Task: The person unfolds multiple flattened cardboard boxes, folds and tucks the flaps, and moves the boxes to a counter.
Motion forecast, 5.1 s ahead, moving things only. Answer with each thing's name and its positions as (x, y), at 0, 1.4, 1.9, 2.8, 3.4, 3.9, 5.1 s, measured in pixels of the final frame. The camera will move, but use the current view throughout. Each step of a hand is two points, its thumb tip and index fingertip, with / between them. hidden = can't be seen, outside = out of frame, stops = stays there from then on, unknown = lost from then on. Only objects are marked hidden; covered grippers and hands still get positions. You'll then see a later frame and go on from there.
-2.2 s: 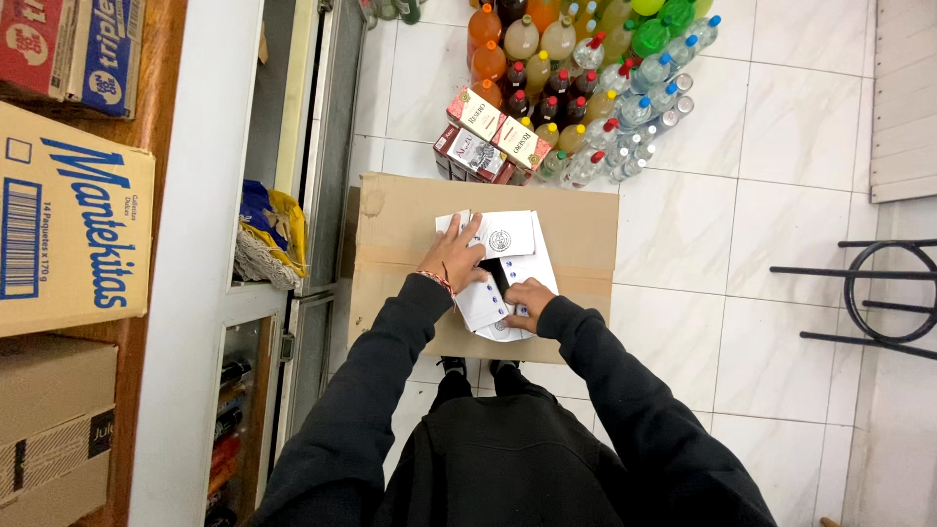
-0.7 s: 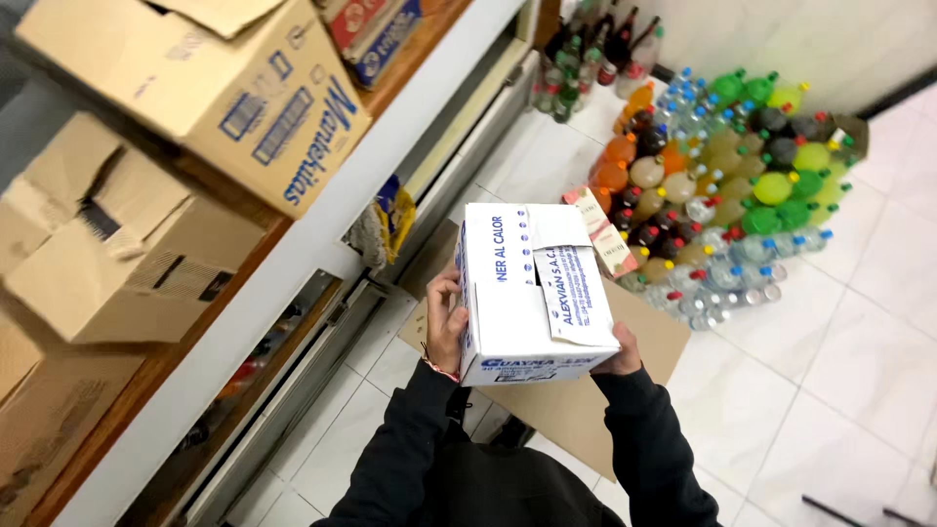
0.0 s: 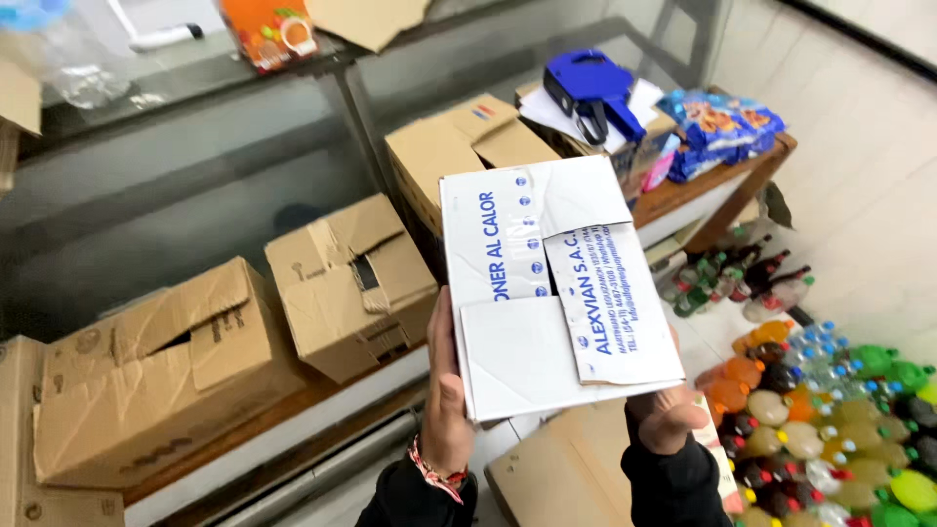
white Guaymallen box with blue print: (556, 290) (493, 149) stops
left hand: (441, 384)/(447, 292) (431, 187)/(403, 148) (318, 416)/(293, 400) outside outside outside (614, 496)/(582, 465)
right hand: (702, 421)/(653, 313) (535, 188)/(555, 166) (359, 402)/(340, 379) outside outside outside outside

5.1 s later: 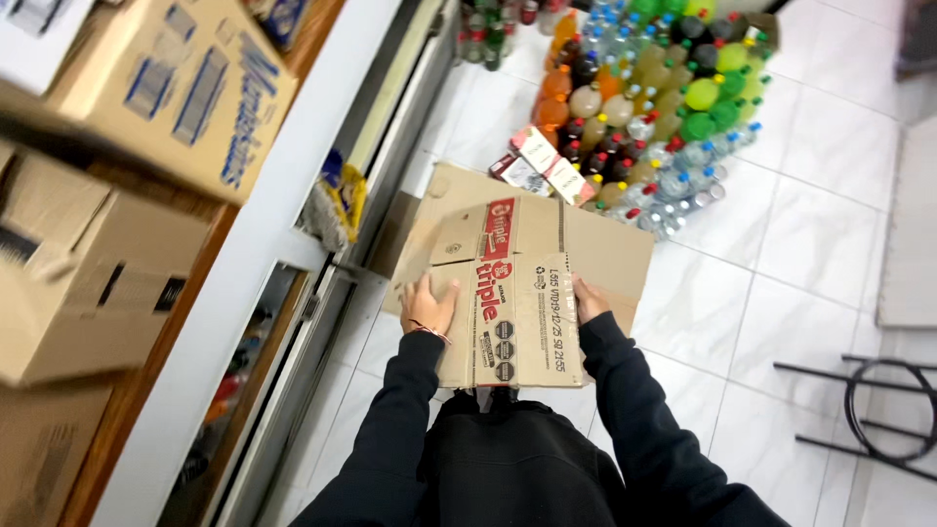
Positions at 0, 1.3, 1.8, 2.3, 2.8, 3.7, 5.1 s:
small cardboard box with red 'triple' stripe: (505, 293) (585, 273) (571, 261) (584, 277) (587, 273) (574, 279) (561, 282)
left hand: (459, 279)/(429, 273) (510, 251)/(506, 257) (505, 252)/(500, 252) (535, 281)/(521, 261) (545, 261)/(521, 240) (579, 267)/(587, 249) (549, 283)/(548, 265)
right hand: (569, 272)/(558, 274) (621, 346)/(628, 341) (557, 314)/(567, 310) (547, 308)/(560, 257) (541, 308)/(559, 244) (582, 294)/(591, 273) (538, 321)/(542, 300)

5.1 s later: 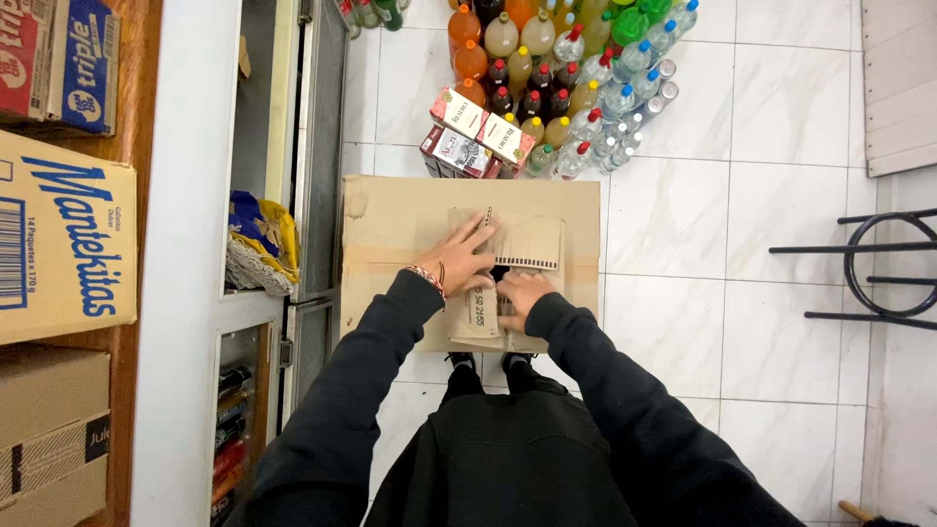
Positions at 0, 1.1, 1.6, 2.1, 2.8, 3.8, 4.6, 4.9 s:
small cardboard box with red 'triple' stripe: (505, 278) (517, 280) (503, 240) (501, 276) (497, 273) (500, 271) (492, 275) (489, 279)
left hand: (492, 285)/(487, 265) (457, 256)/(457, 277) (427, 247)/(440, 246) (488, 360)/(473, 307) (494, 309)/(499, 267) (511, 236)/(506, 227) (486, 275)/(472, 264) (481, 272)/(472, 255)
right hand: (498, 321)/(497, 294) (574, 254)/(571, 259) (583, 252)/(571, 253) (541, 254)/(578, 215) (508, 283)/(503, 246) (504, 304)/(504, 279) (493, 324)/(507, 313) (491, 333)/(514, 324)

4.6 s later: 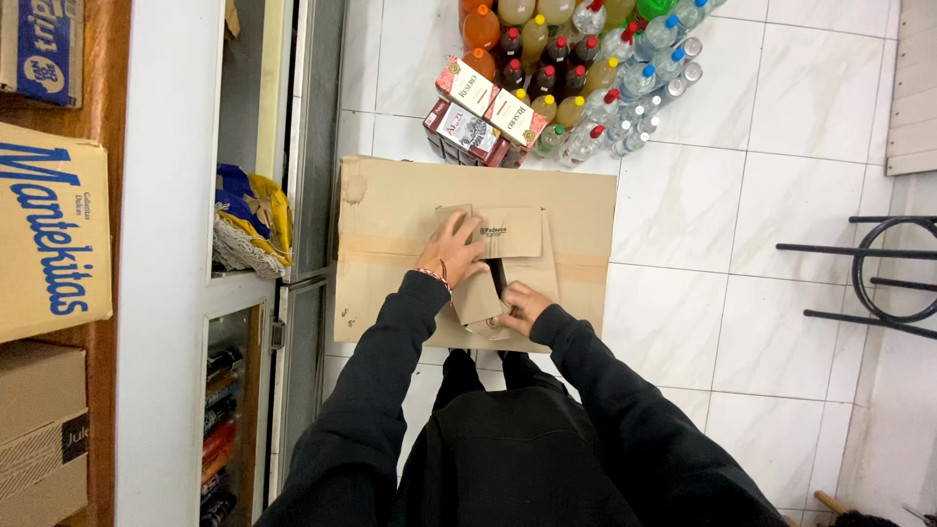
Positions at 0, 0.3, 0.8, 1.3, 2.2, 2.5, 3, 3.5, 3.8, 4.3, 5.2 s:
small cardboard box with red 'triple' stripe: (495, 268) (492, 273) (498, 276) (503, 245) (483, 270) (411, 313) (189, 479) outside outside outside hidden
left hand: (489, 269)/(474, 256) (484, 264)/(474, 245) (459, 271)/(438, 260) (422, 255)/(437, 258) (445, 323)/(406, 292) (360, 405)/(321, 372) outside outside outside outside outside
right hand: (493, 319)/(509, 308) (492, 330)/(515, 321) (543, 270)/(552, 250) (583, 243)/(568, 247) (526, 268)/(526, 240) (447, 309)/(436, 271) outside/(226, 452) outside outside outside outside

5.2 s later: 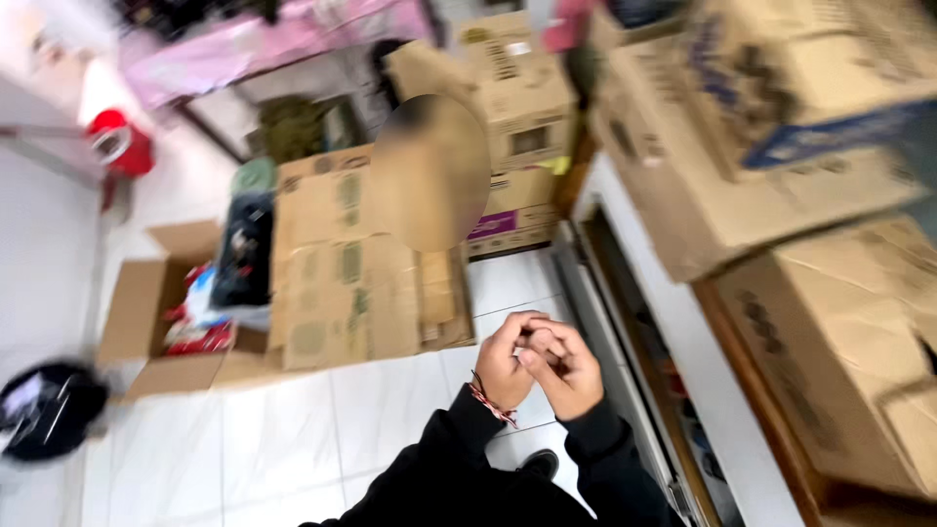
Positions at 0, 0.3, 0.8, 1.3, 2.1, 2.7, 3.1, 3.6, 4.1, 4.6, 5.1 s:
cardboard box with green print: (346, 271) (346, 271) (360, 266) (367, 262) (506, 407) outside outside outside outside outside outside
left hand: (549, 334)/(548, 316) (395, 328)/(399, 323) (320, 293)/(301, 294) (311, 274)/(305, 283) (475, 328)/(473, 326) outside outside outside outside outside outside
right hand: (526, 353)/(537, 319) (405, 352)/(410, 322) (401, 299)/(439, 283) (434, 282)/(445, 289) (552, 485)/(548, 472) outside outside outside outside outside outside

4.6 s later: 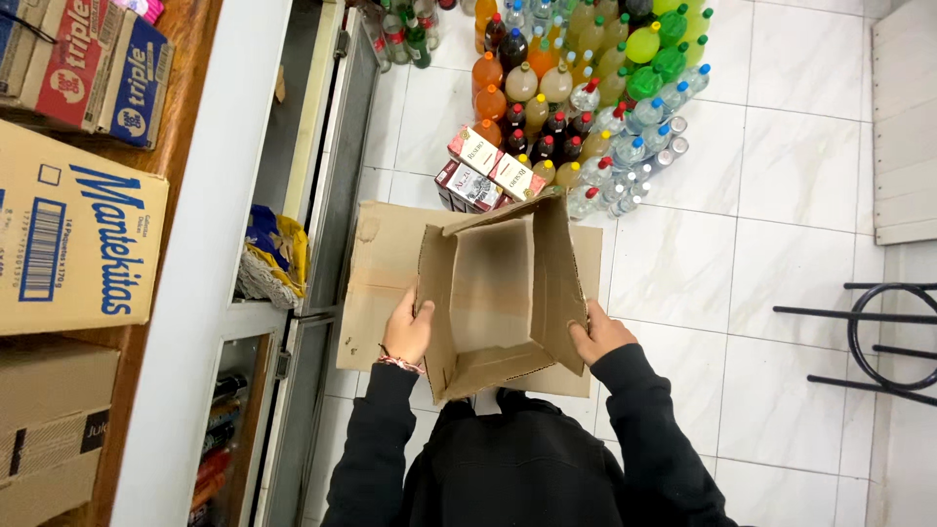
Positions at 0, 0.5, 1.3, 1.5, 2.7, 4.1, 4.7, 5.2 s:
left hand: (432, 300)/(421, 277) (435, 274)/(428, 249) (454, 347)/(433, 294) (448, 338)/(430, 294) (516, 244)/(515, 222) (488, 304)/(472, 280) (478, 291)/(469, 245) (434, 286)/(440, 274)
right hand: (570, 327)/(580, 324) (482, 384)/(479, 349) (458, 267)/(504, 190) (459, 312)/(493, 235) (532, 297)/(535, 256) (507, 347)/(513, 350) (490, 335)/(535, 284) (570, 281)/(555, 277)

